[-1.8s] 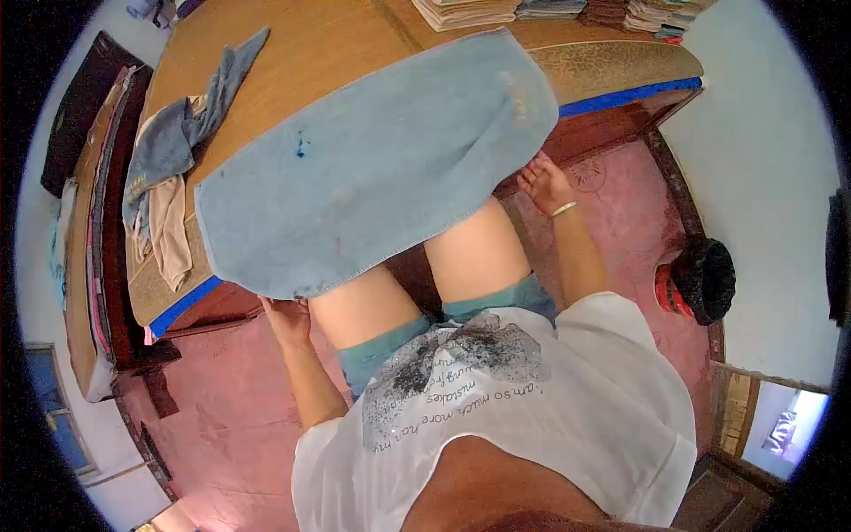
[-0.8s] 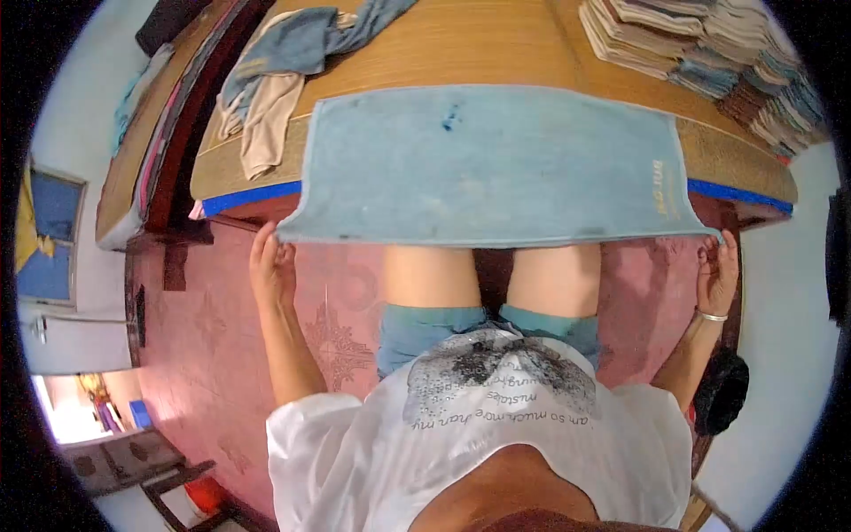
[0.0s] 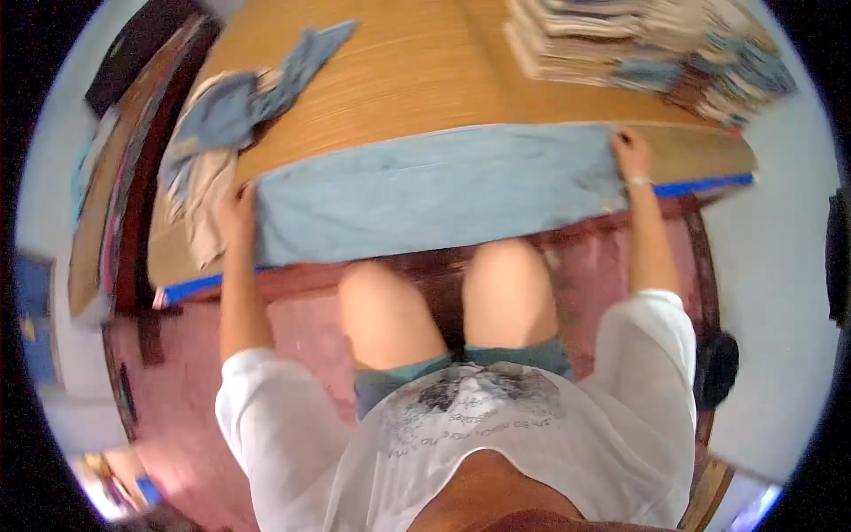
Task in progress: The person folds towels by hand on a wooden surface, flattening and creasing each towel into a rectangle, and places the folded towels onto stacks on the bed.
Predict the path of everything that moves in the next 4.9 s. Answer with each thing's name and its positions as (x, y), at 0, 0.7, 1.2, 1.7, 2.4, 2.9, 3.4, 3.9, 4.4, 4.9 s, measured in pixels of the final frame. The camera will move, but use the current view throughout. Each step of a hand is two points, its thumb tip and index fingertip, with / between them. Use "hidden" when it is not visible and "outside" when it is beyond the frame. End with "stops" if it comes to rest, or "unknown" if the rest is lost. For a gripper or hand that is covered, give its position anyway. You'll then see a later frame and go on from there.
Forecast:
light blue stained towel: (439, 190) (428, 190) (427, 190) (432, 189) (425, 200) (424, 200) (429, 187) (427, 168) (434, 165) (458, 159)
left hand: (252, 185)/(247, 182) (260, 184)/(253, 179) (262, 185)/(254, 182) (261, 186)/(255, 183) (230, 208)/(228, 204) (186, 242)/(182, 225) (220, 195)/(219, 185) (245, 173)/(241, 165) (281, 157)/(270, 138) unknown
right hand: (611, 137)/(615, 129) (614, 132)/(618, 127) (612, 130)/(617, 128) (609, 130)/(613, 128) (632, 125)/(631, 124) (687, 147)/(688, 131) (621, 108)/(622, 96) (592, 95)/(591, 85) (554, 121)/(563, 94) (512, 187)/(517, 148)

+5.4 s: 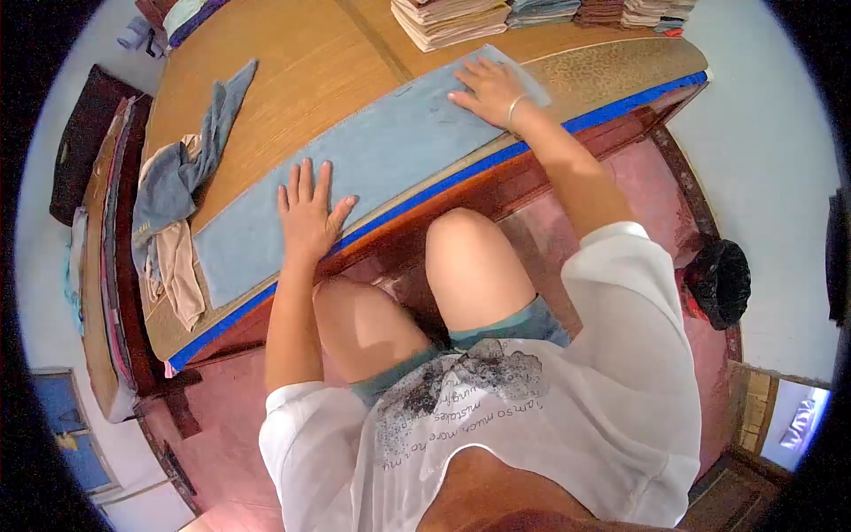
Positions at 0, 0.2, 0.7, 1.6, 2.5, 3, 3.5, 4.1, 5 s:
light blue stained towel: (372, 153) (367, 155) (340, 179) (343, 179) (351, 170) (346, 172) (343, 174) (354, 169) (363, 164)

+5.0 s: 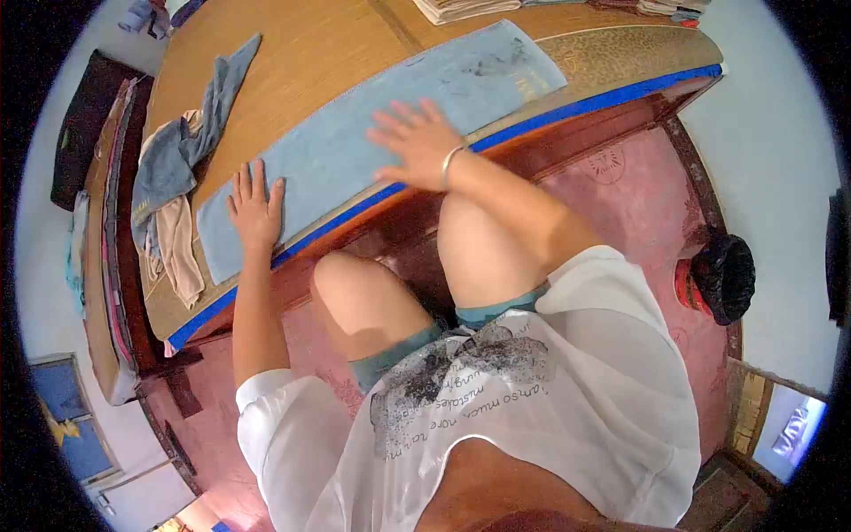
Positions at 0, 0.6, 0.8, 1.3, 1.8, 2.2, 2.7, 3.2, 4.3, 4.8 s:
light blue stained towel: (370, 136) (370, 135) (370, 134) (375, 133) (369, 132) (361, 141) (325, 155) (307, 164) (238, 198) (334, 150)
right hand: (380, 174)/(373, 131) (483, 71)/(498, 36) (405, 115)/(407, 75) (486, 63)/(499, 32) (428, 92)/(433, 55) (477, 64)/(489, 31) unknown

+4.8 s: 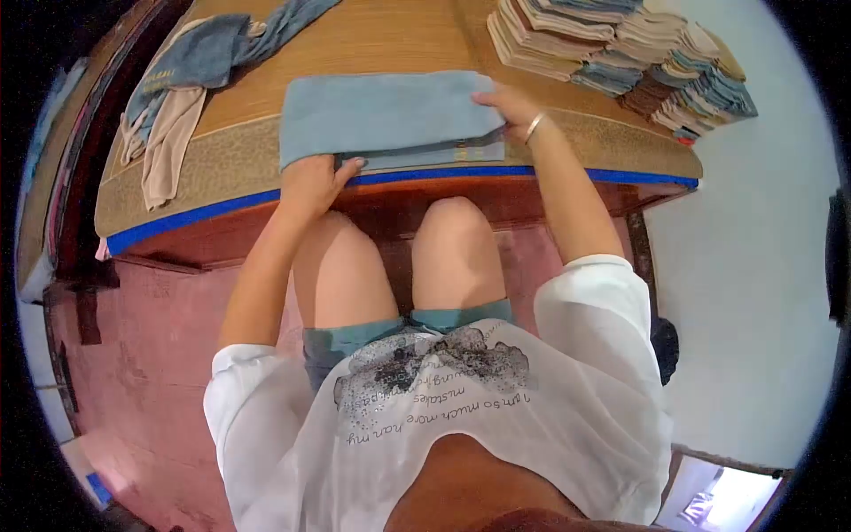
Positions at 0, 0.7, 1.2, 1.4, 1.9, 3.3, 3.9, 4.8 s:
light blue stained towel: (392, 117) (404, 125) (403, 131) (399, 128) (393, 132) (394, 131) (400, 128) (404, 125)
left hand: (357, 163)/(336, 142) (348, 176)/(331, 169) (339, 208)/(345, 191) (353, 138)/(351, 120) (364, 152)/(349, 111) (373, 166)/(356, 113) (358, 143)/(345, 102) unknown
right hand: (473, 91)/(464, 86) (486, 122)/(500, 93) (483, 114)/(495, 91) (468, 92)/(484, 79) (422, 107)/(428, 75) (461, 129)/(481, 99) (450, 141)/(467, 108) (485, 148)/(507, 159)

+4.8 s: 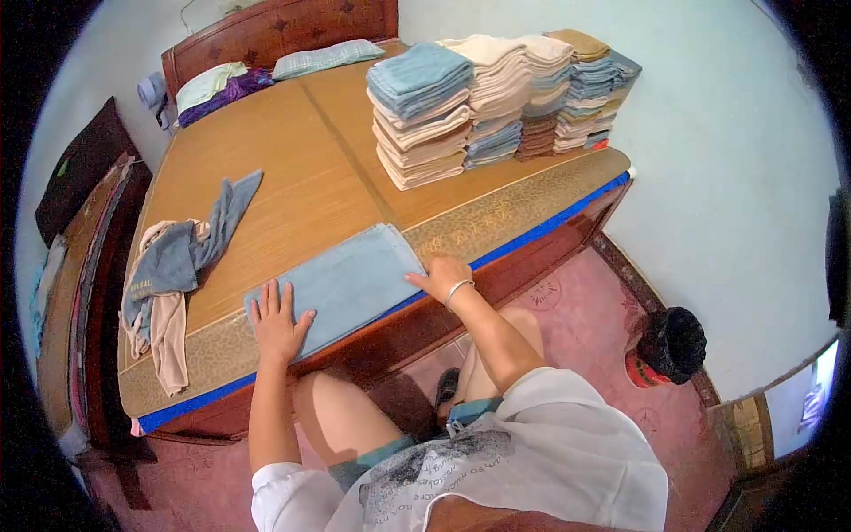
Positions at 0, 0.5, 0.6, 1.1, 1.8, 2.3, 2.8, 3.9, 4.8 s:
light blue stained towel: (338, 286) (341, 285) (341, 284) (354, 283) (354, 281) (330, 284) (330, 293) (394, 306) (625, 140)
right hand: (408, 277)/(432, 275) (410, 279)/(432, 277) (407, 278)/(428, 275) (421, 272)/(427, 272) (413, 230)/(416, 209) (322, 320)/(303, 303) (383, 306)/(370, 276) (448, 307)/(426, 301) (647, 128)/(638, 126)

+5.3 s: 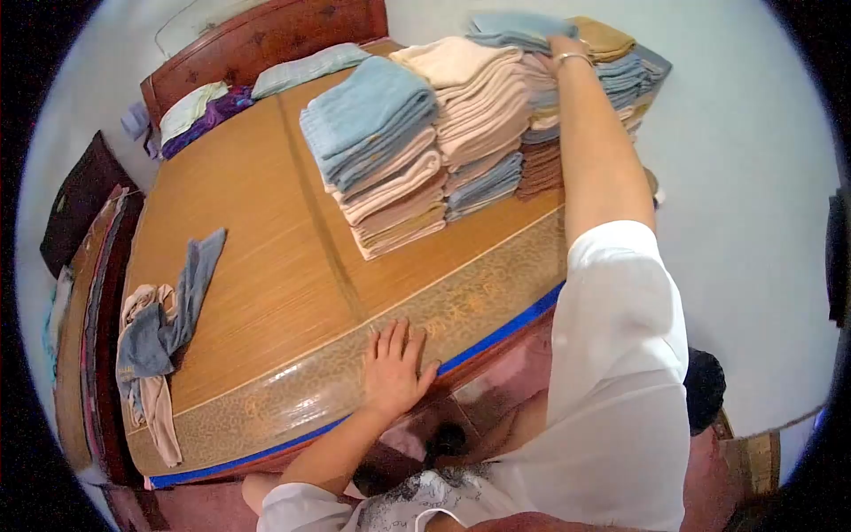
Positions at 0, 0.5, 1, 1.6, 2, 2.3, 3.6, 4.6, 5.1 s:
gray-blue towel with yellow lettering: (156, 335) (156, 335) (156, 335) (156, 335) (156, 335) (156, 335) (260, 344) (298, 430) (333, 498)
left hand: (433, 362)/(418, 331) (435, 362)/(420, 331) (434, 363)/(419, 330) (414, 361)/(396, 345) (361, 405)/(351, 388) (186, 369)/(175, 362) (329, 405)/(339, 394) (359, 503)/(346, 496) (365, 520)/(361, 507)
right hand: (536, 28)/(540, 25) (576, 36)/(596, 22) (535, 48)/(556, 24) (401, 315)/(406, 284) (412, 314)/(414, 289) (412, 314)/(412, 290) (412, 315)/(412, 294) (367, 514)/(344, 489) (449, 505)/(453, 491)

